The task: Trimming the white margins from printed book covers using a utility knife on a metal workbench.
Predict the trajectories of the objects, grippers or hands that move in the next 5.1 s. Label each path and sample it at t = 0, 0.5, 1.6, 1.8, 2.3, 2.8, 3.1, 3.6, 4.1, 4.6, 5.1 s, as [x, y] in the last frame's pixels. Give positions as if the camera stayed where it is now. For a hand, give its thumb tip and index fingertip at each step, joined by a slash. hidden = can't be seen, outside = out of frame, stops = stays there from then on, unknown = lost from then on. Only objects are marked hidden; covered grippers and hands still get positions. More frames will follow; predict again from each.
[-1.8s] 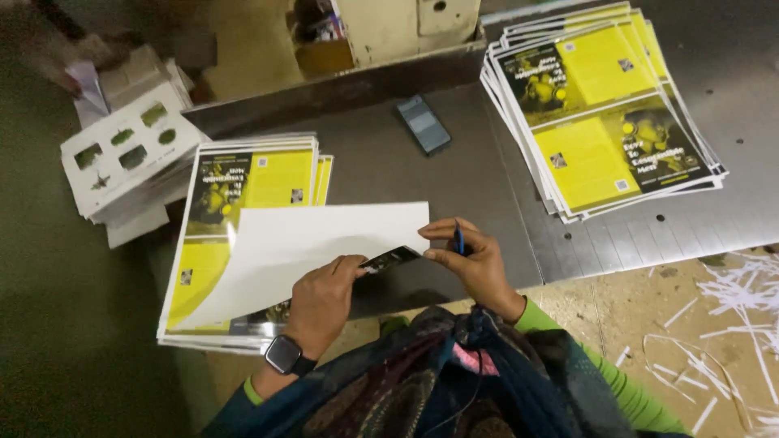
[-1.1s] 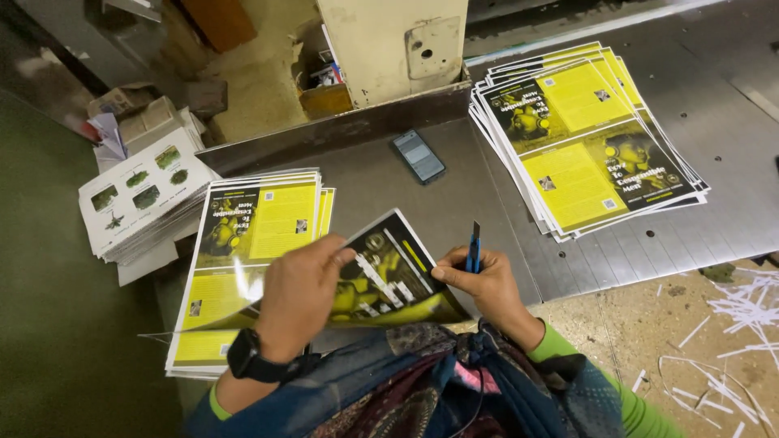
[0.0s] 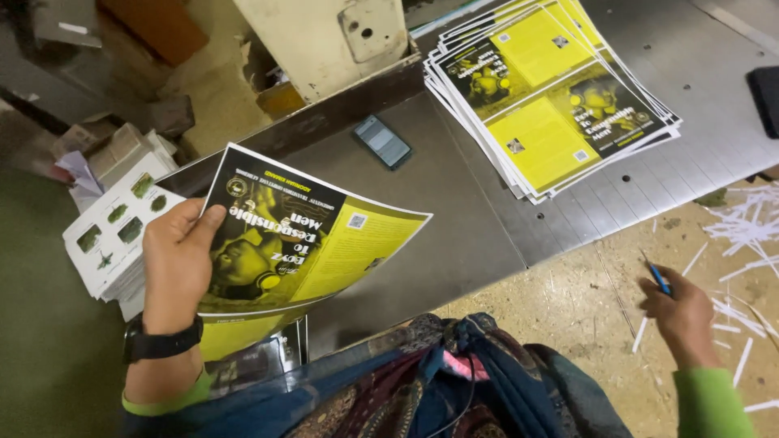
blue utility knife: [658, 279] [591, 257] [519, 229] [523, 232] [548, 229] [542, 219] [507, 215] [513, 221] [527, 222] [511, 223] [632, 197]
yellow and black book cover sheet: [280, 274] [295, 275] [330, 281] [344, 273] [365, 269] [378, 272] [383, 270] [384, 277] [390, 271] [405, 265] [444, 204]
left hand: [220, 210]/[228, 206] [244, 203]/[247, 199] [254, 204]/[256, 199] [274, 202]/[275, 199] [304, 196]/[305, 195] [332, 202]/[326, 210] [346, 203]/[334, 205] [344, 205]/[333, 219] [356, 208]/[353, 214] [368, 220]/[359, 211] [301, 204]/[297, 186]
right hand: [642, 287]/[646, 263] [544, 272]/[560, 232] [471, 246]/[479, 241] [488, 234]/[484, 250] [503, 235]/[502, 238] [508, 222]/[502, 215] [469, 232]/[472, 231] [479, 234]/[474, 231] [494, 229]/[490, 209] [474, 234]/[472, 236] [577, 196]/[582, 198]

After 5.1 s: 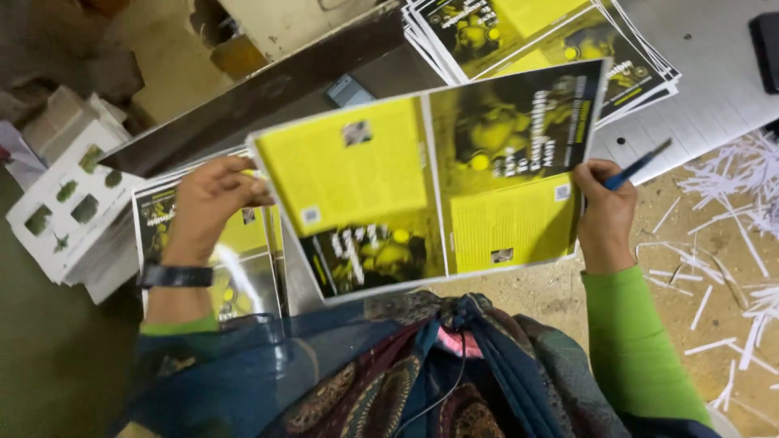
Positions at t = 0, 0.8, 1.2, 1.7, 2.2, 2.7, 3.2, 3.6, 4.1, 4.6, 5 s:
blue utility knife: [633, 168] [647, 196] [655, 200] [644, 200] [633, 208] [641, 223] [698, 210] [640, 116] [628, 106] [637, 126] [607, 145]
yellow and black book cover sheet: [432, 183] [494, 162] [502, 159] [480, 169] [477, 189] [487, 200] [583, 112] [541, 57] [533, 51] [539, 45] [539, 45]
yellow and black book cover sheet: [213, 258] [213, 258] [213, 258] [213, 258] [213, 258] [213, 258] [213, 258] [213, 258] [213, 258] [46, 273] [2, 305]
left hand: [270, 191]/[263, 168] [350, 206]/[361, 180] [365, 232]/[363, 187] [336, 242]/[327, 202] [341, 245]/[337, 222] [342, 258]/[340, 222] [346, 288]/[343, 248] [365, 303]/[365, 259] [292, 278]/[254, 254] [283, 281]/[251, 266] [270, 297]/[259, 270]
right hand: [573, 167]/[579, 169] [607, 189]/[619, 189] [613, 191]/[625, 193] [599, 193]/[610, 185] [593, 214]/[596, 205] [603, 227]/[609, 219] [655, 196]/[664, 188] [602, 114]/[620, 113] [584, 112]/[606, 110] [587, 140]/[606, 136] [561, 152]/[569, 150]

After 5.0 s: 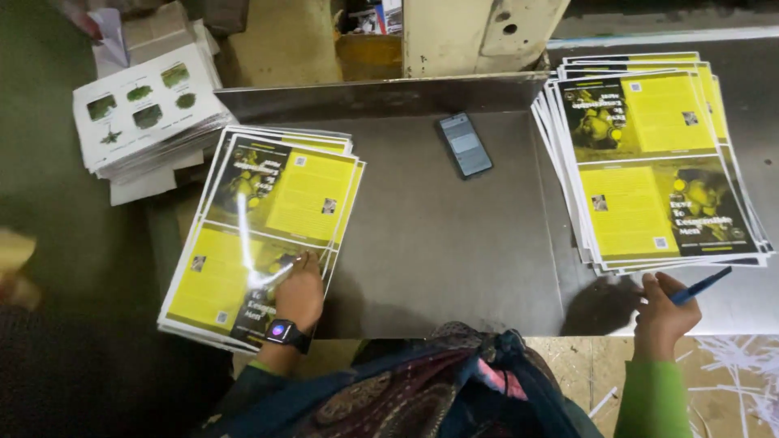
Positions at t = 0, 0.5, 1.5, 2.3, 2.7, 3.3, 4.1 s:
blue utility knife: [696, 288] [533, 264] [370, 222] [501, 260] [512, 267] [441, 185] [440, 182]
yellow and black book cover sheet: [265, 240] [313, 261] [199, 218] [338, 234] [359, 240] [355, 228] [349, 228]
yellow and black book cover sheet: hidden [230, 219] [303, 246] [273, 178] stops
left hand: [310, 281]/[311, 251] [344, 309]/[348, 288] [110, 280]/[129, 268] [309, 189]/[307, 163] [415, 241]/[430, 189] [411, 228]/[425, 170] [409, 217]/[424, 170]
right hand: [647, 273]/[654, 275] [509, 262]/[503, 259] [348, 244]/[353, 243] [463, 267]/[471, 261] [499, 281]/[506, 263] [439, 196]/[438, 178] [439, 191]/[434, 174]

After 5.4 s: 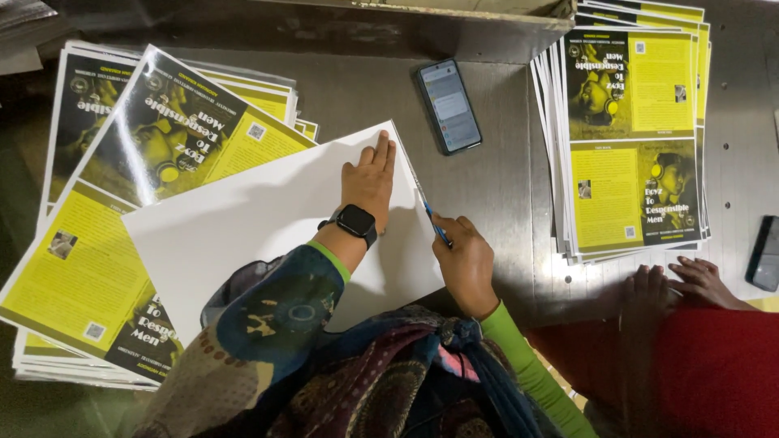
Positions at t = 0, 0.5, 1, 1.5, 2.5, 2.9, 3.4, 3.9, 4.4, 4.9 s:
blue utility knife: [437, 226] [454, 267] [465, 299] [473, 323] [482, 302] [474, 305] [570, 339] [588, 374] [539, 349] [535, 350]
yellow and black book cover sheet: [292, 243] [294, 243] [290, 240] [288, 239] [298, 266] [297, 265] [317, 395] outside [344, 408] [275, 414]
left hand: [366, 213]/[392, 145] [376, 233]/[391, 147] [375, 235]/[391, 147] [379, 232]/[389, 143] [322, 335]/[352, 311] [272, 364]/[310, 330] [363, 421]/[366, 398] [385, 435]/[383, 417] [262, 418]/[272, 407] [142, 392]/[163, 388]
right hand: [442, 240]/[434, 223] [455, 279]/[451, 263] [464, 310]/[459, 291] [475, 342]/[467, 314] [465, 319]/[469, 300] [456, 326]/[461, 299] [504, 345]/[512, 341] [521, 382]/[526, 383] [504, 359]/[503, 357] [525, 371]/[527, 367]

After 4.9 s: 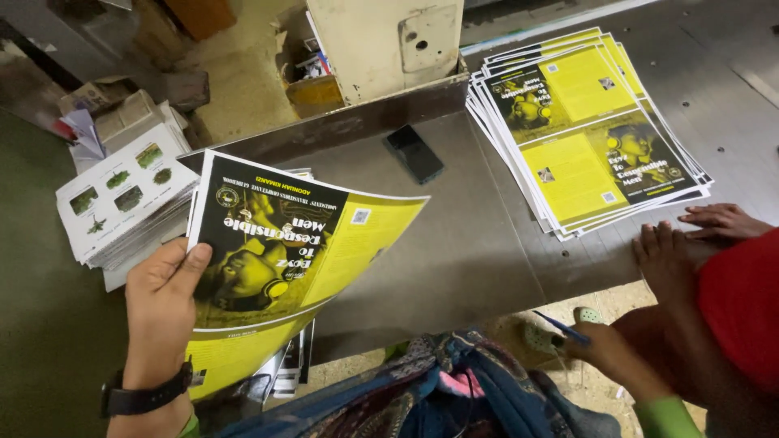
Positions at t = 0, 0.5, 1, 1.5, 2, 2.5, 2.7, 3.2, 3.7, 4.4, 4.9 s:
blue utility knife: [565, 330] [553, 292] [447, 264] [456, 250] [465, 236] [450, 243] [434, 221] [385, 164] [380, 163] [374, 162] [373, 161]
yellow and black book cover sheet: [274, 286] [299, 260] [301, 257] [302, 219] [340, 244] [348, 245] [352, 250] [336, 237] stops
left hand: [207, 247]/[216, 252] [169, 214]/[180, 219] [179, 235]/[179, 235] [204, 241]/[188, 221] [276, 297]/[301, 297] [350, 222]/[358, 201] [365, 212]/[360, 169] [349, 186]/[354, 145] [347, 191]/[351, 148] [351, 191]/[363, 157] [347, 183]/[359, 157]
right hand: [562, 353]/[564, 350] [528, 316]/[530, 275] [420, 289]/[429, 278] [433, 262]/[438, 257] [447, 249]/[436, 240] [447, 259]/[448, 248] [438, 236]/[435, 225] [386, 177]/[389, 167] [381, 175]/[382, 161] [376, 169]/[372, 157] [376, 169]/[372, 158]

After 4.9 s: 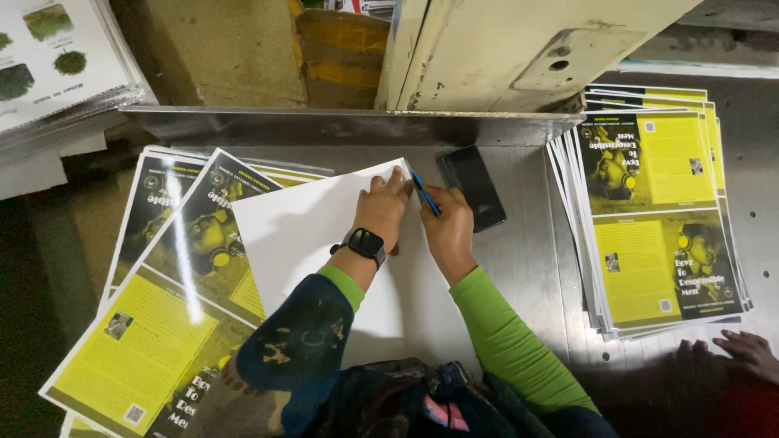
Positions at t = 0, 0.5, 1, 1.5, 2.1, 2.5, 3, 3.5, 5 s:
blue utility knife: [425, 193] [424, 198] [428, 213] [437, 225] [428, 204] [426, 199] [424, 197] [429, 210] [461, 299]
left hand: [387, 219]/[410, 185] [385, 223]/[403, 185] [381, 226]/[403, 184] [396, 226]/[410, 171] [397, 197]/[405, 155] [396, 190]/[404, 159] [395, 189]/[401, 162] [396, 191]/[404, 169] [421, 217]/[409, 170]
right hand: [427, 205]/[425, 189] [426, 211]/[423, 198] [432, 226]/[429, 212] [436, 239]/[438, 219] [431, 216]/[427, 200] [429, 209]/[425, 195] [428, 205]/[424, 193] [433, 221]/[429, 208] [465, 311]/[462, 291]

